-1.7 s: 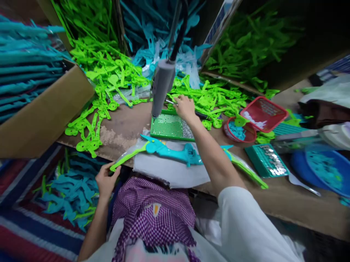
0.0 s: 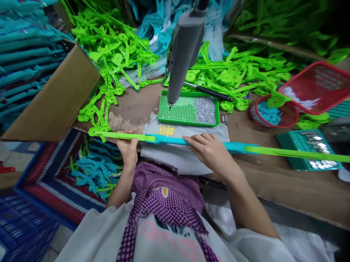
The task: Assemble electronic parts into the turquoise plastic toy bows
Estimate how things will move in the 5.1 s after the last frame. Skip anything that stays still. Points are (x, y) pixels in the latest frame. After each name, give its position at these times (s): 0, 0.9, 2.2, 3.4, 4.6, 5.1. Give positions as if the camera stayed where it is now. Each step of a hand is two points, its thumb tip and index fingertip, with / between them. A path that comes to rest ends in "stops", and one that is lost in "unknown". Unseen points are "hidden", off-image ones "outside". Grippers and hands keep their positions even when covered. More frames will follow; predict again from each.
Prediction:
turquoise toy bow with green limbs: (194, 143) (192, 143) (202, 144) (192, 146) (189, 145) (187, 143)
left hand: (137, 136)/(123, 131) (137, 138)/(122, 136) (135, 137)/(121, 133) (126, 121)/(121, 117) (120, 118)/(129, 119) (121, 118)/(129, 116)
right hand: (188, 146)/(182, 138) (188, 147)/(183, 139) (302, 156)/(305, 156) (215, 151)/(213, 147) (225, 141)/(223, 140) (277, 149)/(280, 148)

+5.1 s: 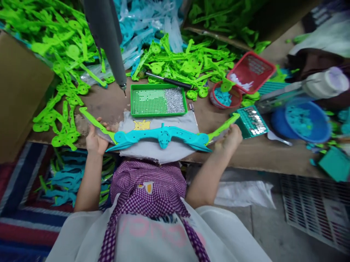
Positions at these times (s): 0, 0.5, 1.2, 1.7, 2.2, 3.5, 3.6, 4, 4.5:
left hand: (89, 121)/(99, 118) (83, 123)/(96, 118) (87, 119)/(101, 118) (104, 118)/(99, 117) (105, 120)/(101, 117) (102, 122)/(98, 120) (102, 122)/(98, 119) (99, 124)/(95, 120) (66, 131)/(72, 127)
right hand: (231, 126)/(232, 124) (229, 121)/(228, 113) (225, 130)/(223, 125) (244, 74)/(243, 73) (267, 57)/(257, 58) (187, 128)/(190, 133) (187, 129)/(188, 134) (215, 129)/(214, 128) (245, 136)/(232, 143)

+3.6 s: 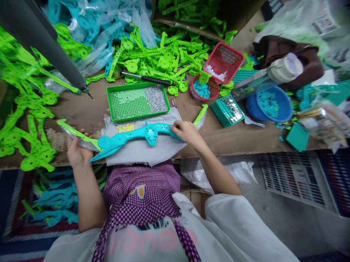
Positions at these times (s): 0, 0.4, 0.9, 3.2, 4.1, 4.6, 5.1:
turquoise toy bow with green limbs: (150, 132) (150, 136) (152, 143) (140, 127) (141, 127) (146, 124) (142, 129)
left hand: (80, 134)/(74, 131) (75, 137)/(71, 133) (31, 155)/(40, 148) (46, 130)/(60, 134) (120, 140)/(116, 127) (144, 128)/(146, 121) (140, 141)/(139, 137)
right hand: (172, 127)/(173, 132) (197, 125)/(196, 124) (224, 128)/(215, 136) (181, 127)/(180, 119) (183, 127)/(180, 119) (185, 126)/(183, 118) (184, 132)/(183, 125)

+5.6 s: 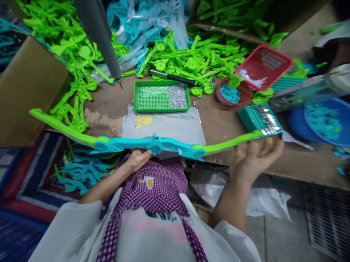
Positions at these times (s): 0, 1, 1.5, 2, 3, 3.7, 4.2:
turquoise toy bow with green limbs: (155, 145) (74, 179) (66, 177) (64, 168) (43, 170) (69, 174) (75, 172)
left hand: (153, 151)/(154, 143) (105, 169)/(105, 165) unknown
right hand: (246, 145)/(279, 138) (165, 143)/(169, 156) (84, 170)/(90, 161) (104, 170)/(106, 162) (112, 174)/(108, 177) (126, 156)/(127, 153) (126, 156)/(125, 155)

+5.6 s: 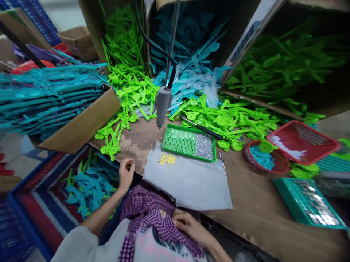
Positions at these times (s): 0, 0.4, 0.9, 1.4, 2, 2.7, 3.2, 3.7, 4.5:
turquoise bow half-shell with wires: hidden hidden (54, 71) (53, 58) (101, 101) (126, 155) (172, 156) (210, 194) (210, 152)
left hand: (133, 163)/(133, 161) (127, 129)/(125, 119) (96, 62)/(100, 67) (95, 54)/(95, 56) (128, 131)/(133, 128) (158, 195)/(163, 189) (216, 234)/(231, 221) (191, 189)/(191, 180) (206, 170)/(203, 156)
right hand: (172, 221)/(176, 232) (185, 191)/(176, 196) (182, 183)/(177, 185) (173, 182)/(169, 184) (167, 166)/(161, 164) (162, 192)/(155, 176) (221, 192)/(212, 180) (309, 194)/(282, 185) (228, 140)/(226, 138)

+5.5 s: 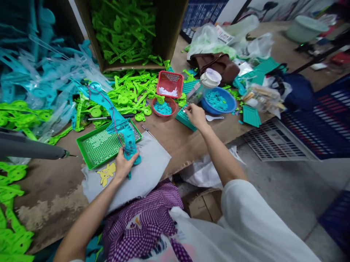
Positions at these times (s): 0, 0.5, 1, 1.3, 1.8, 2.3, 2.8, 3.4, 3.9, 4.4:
right hand: (185, 110)/(184, 109) (179, 112)/(177, 113) (131, 145)/(129, 145) (134, 145)/(127, 142) (131, 146)/(126, 146) (187, 111)/(185, 111) (182, 113)/(183, 114) (184, 116)/(183, 116) (130, 147)/(128, 147) (139, 150)/(131, 142)

